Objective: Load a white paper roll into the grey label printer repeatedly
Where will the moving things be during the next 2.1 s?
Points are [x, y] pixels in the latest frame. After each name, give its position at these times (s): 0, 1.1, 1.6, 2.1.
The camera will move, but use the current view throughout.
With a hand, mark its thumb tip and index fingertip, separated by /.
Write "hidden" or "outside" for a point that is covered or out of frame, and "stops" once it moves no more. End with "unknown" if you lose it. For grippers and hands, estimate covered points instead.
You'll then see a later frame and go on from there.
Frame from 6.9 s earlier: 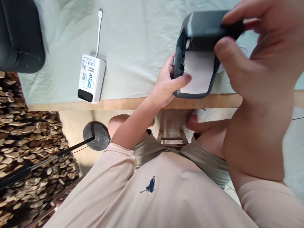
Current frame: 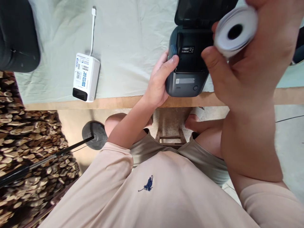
grey label printer: [189, 63] [187, 61] [189, 60] [193, 58]
thick white paper roll: [236, 32] [187, 59] [191, 63] [193, 69]
left hand: [176, 56]/[183, 50] [173, 51]/[183, 54] [187, 74]/[182, 46] [189, 88]/[174, 34]
right hand: [216, 50]/outside [192, 73]/[187, 68] [226, 40]/[234, 11] [218, 52]/outside

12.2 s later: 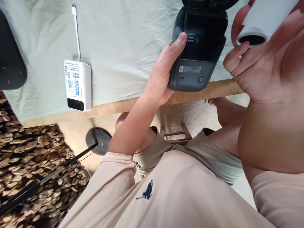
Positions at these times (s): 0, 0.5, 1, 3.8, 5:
grey label printer: [196, 54] [197, 53] [196, 57] [198, 50] [203, 52]
thin white paper roll: [264, 22] [278, 30] hidden [193, 76] [204, 52]
left hand: [186, 36]/[198, 44] [187, 35]/[200, 42] [191, 40]/[200, 34] [172, 46]/[197, 38] [185, 49]/[198, 41]
right hand: outside [268, 33]/outside unknown

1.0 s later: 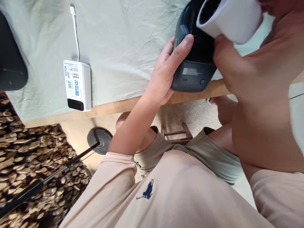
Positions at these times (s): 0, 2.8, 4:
grey label printer: [196, 56] [198, 47] [202, 50]
thin white paper roll: hidden [193, 75] [204, 50]
left hand: [190, 37]/[199, 31] [170, 44]/[197, 36] [184, 47]/[197, 38]

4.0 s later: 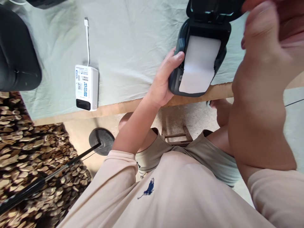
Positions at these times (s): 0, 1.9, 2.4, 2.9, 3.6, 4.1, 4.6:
grey label printer: [199, 58] [193, 56] [195, 55] [194, 56] [190, 58] [196, 56] [200, 54]
thin white paper roll: [200, 58] [231, 42] stops
thick white paper roll: [274, 45] [274, 45] hidden hidden [194, 53] [197, 62] [200, 62]
left hand: [183, 56]/[194, 49] [174, 51]/[188, 51] [177, 50]/[200, 43] [179, 51]/[196, 44] [177, 50]/[190, 50] [189, 71]/[191, 47] [192, 73]/[189, 43]

